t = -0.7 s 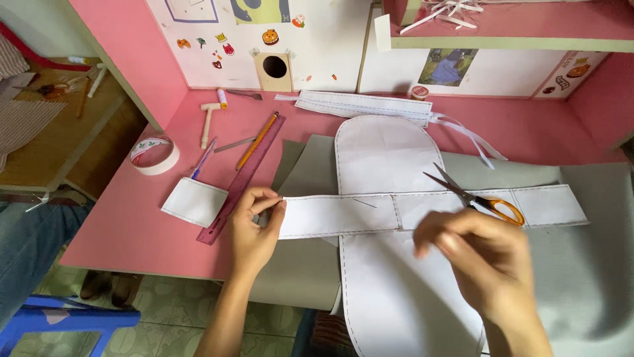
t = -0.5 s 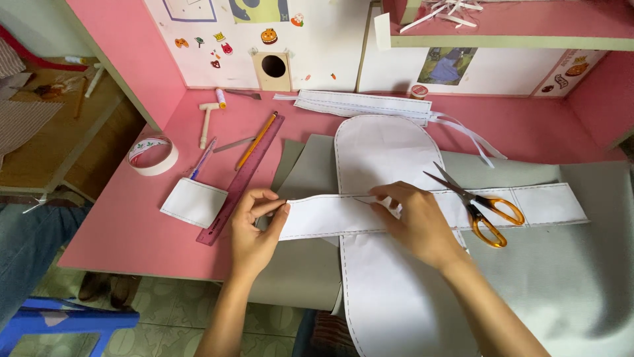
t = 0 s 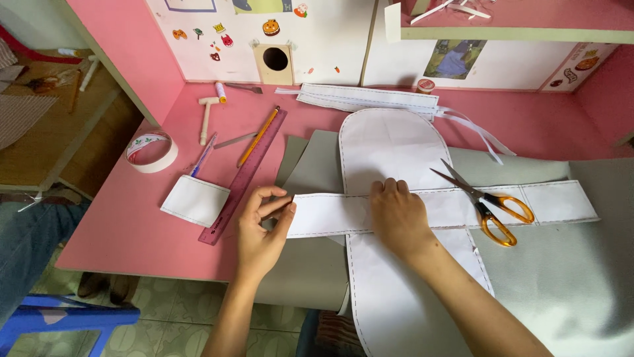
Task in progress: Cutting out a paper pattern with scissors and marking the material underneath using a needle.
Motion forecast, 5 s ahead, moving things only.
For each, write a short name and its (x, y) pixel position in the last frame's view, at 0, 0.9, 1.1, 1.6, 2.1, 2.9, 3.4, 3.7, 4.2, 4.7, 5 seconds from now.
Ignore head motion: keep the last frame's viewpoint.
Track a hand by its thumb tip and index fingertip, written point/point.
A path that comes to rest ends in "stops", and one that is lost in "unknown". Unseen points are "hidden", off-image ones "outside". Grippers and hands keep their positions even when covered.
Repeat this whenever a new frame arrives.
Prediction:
thin metal needle: (343, 199) (293, 191) (291, 193) (292, 191) (306, 173) (304, 183) stops
long white paper pattern strip: (441, 208) (427, 205) (421, 203) (415, 201) (410, 200) (405, 200) stops
left hand: (291, 207)/(285, 198) (283, 202)/(285, 194) (283, 201)/(286, 194) (285, 201)/(287, 193) (292, 200)/(295, 195) (296, 198)/(301, 197) stops
right hand: (386, 202)/(383, 201) (306, 201)/(299, 195) (305, 205)/(299, 199) (305, 202)/(298, 198) (311, 184)/(309, 185) (309, 185)/(302, 188) stops

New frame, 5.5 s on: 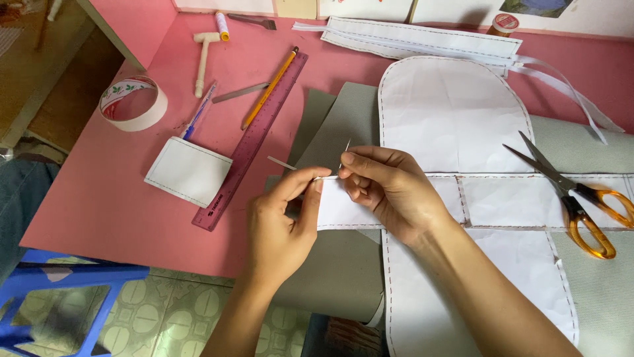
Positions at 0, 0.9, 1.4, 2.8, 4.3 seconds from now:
thin metal needle: (345, 155) (327, 168) (330, 171) (320, 181) (320, 180)
left hand: (317, 181)/(330, 174) (312, 184)/(312, 175) (312, 185)/(311, 173) (308, 172)/(319, 171) (307, 175)/(318, 174)
right hand: (344, 157)/(337, 159) (335, 175)/(331, 166) (335, 177)/(333, 169) (330, 192)/(321, 187) (327, 187)/(318, 191)

